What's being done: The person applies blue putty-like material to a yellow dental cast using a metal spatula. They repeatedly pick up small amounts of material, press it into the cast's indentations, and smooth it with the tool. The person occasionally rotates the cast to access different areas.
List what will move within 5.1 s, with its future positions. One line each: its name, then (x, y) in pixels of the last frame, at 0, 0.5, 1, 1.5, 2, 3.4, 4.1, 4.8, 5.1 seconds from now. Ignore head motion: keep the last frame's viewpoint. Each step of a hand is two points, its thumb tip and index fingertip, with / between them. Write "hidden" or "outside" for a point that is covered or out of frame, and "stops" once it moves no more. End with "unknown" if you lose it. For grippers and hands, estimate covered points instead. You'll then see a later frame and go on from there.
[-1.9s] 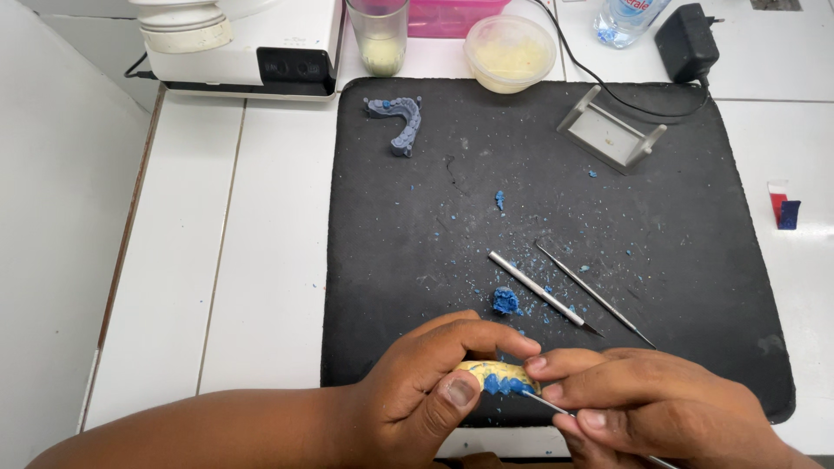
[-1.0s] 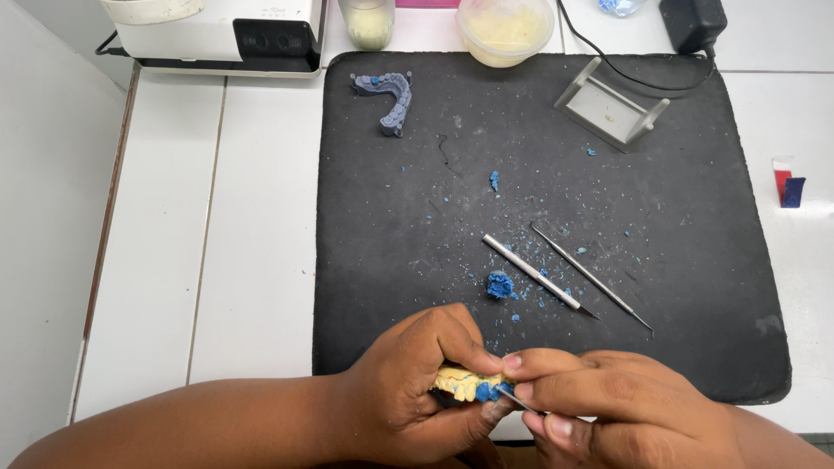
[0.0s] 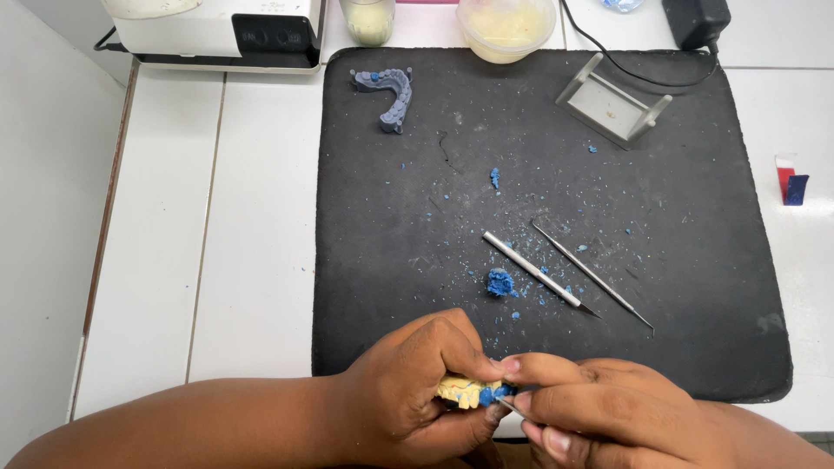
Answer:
yellow dental cast with blue wax: (472, 391) (473, 390) (476, 394) (475, 378) (479, 379) (481, 394) (483, 393) (488, 375) (492, 374)
metal wax spatula: (520, 412) (520, 413) (525, 407) (536, 405) (534, 414) (537, 421) (551, 417) (556, 408) (631, 439)
left hand: (500, 414)/(485, 372) (498, 409)/(485, 368) (503, 405)/(489, 372) (504, 408)/(491, 357) (507, 410)/(491, 359) (501, 406)/(496, 370) (501, 401)/(495, 369) (508, 407)/(497, 357) (493, 392)/(505, 356)
right hand: (556, 450)/(551, 434) (553, 440)/(564, 435) (549, 436)/(572, 436) (561, 433)/(587, 433) (531, 434)/(553, 426) (533, 417)/(579, 435) (534, 408)/(581, 426) (549, 423)/(564, 414) (567, 414)/(582, 402)

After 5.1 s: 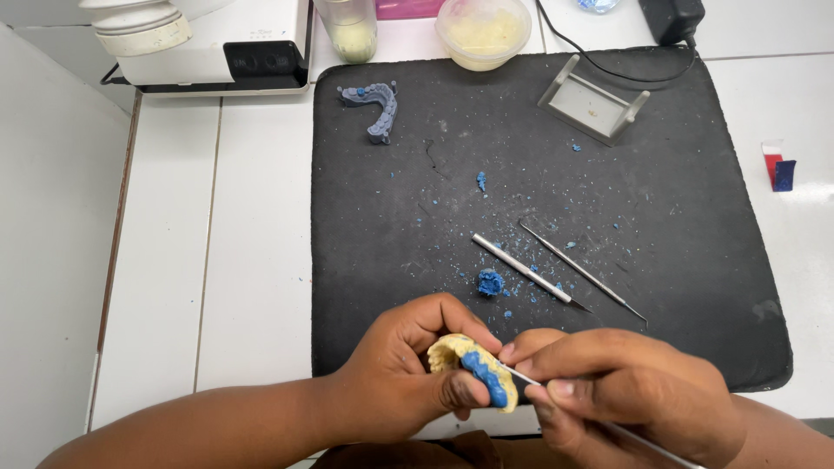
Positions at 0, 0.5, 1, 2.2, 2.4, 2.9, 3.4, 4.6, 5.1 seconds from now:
yellow dental cast with blue wax: (476, 369) (456, 387) (475, 353) (475, 371) (477, 379) (477, 379) (476, 377) (480, 401) (478, 391)
metal wax spatula: (606, 423) (624, 431) (552, 392) (616, 430) (613, 430) (606, 443) (604, 439) (604, 450) (553, 428)
left hand: (475, 385)/(490, 351) (447, 355)/(476, 344) (474, 411)/(490, 329) (475, 405)/(491, 349) (480, 413)/(499, 356) (486, 411)/(500, 356) (485, 407)/(495, 355) (491, 421)/(498, 383) (482, 418)/(492, 370)
right hand: (547, 404)/(557, 390) (543, 443)/(535, 386) (487, 371)/(504, 336) (551, 407)/(561, 401) (553, 414)/(564, 410) (546, 418)/(565, 421) (543, 412)/(562, 418) (530, 429)/(549, 419) (535, 431)/(567, 432)

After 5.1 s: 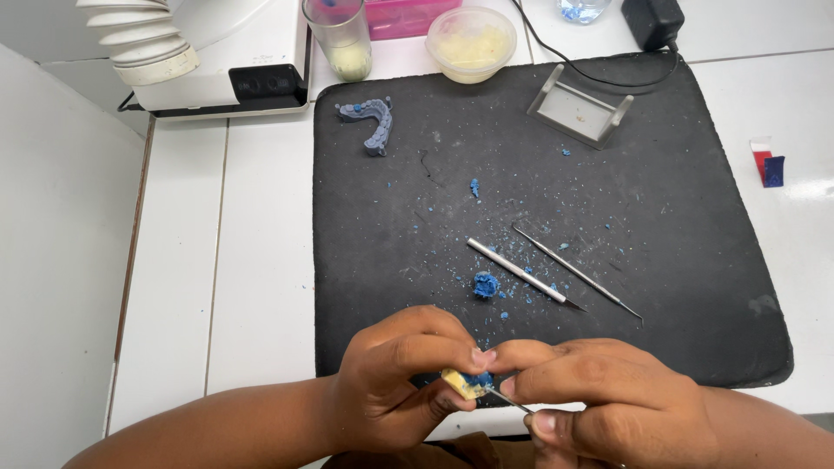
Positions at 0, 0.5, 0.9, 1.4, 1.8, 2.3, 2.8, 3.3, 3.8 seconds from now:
yellow dental cast with blue wax: (467, 383) (468, 375) (467, 377) (467, 378) (466, 378) (471, 385) (472, 386) (451, 350) (453, 352)
metal wax spatula: (541, 418) (575, 429) (571, 430) (579, 431) (569, 429) (527, 406) (528, 427) (600, 406) (623, 395)
left hand: (471, 409)/(480, 362) (481, 402)/(479, 352) (481, 404)/(481, 353) (479, 406)/(479, 355) (475, 402)/(472, 362) (488, 407)/(480, 383) (490, 413)/(480, 391) (446, 372)/(444, 330) (455, 371)/(444, 337)
right hand: (524, 422)/(554, 421) (522, 397)/(547, 407) (519, 402)/(546, 407) (514, 403)/(541, 406) (524, 419)/(550, 412) (524, 419)/(552, 422) (522, 424)/(562, 432) (535, 392)/(513, 360) (584, 386)/(574, 324)

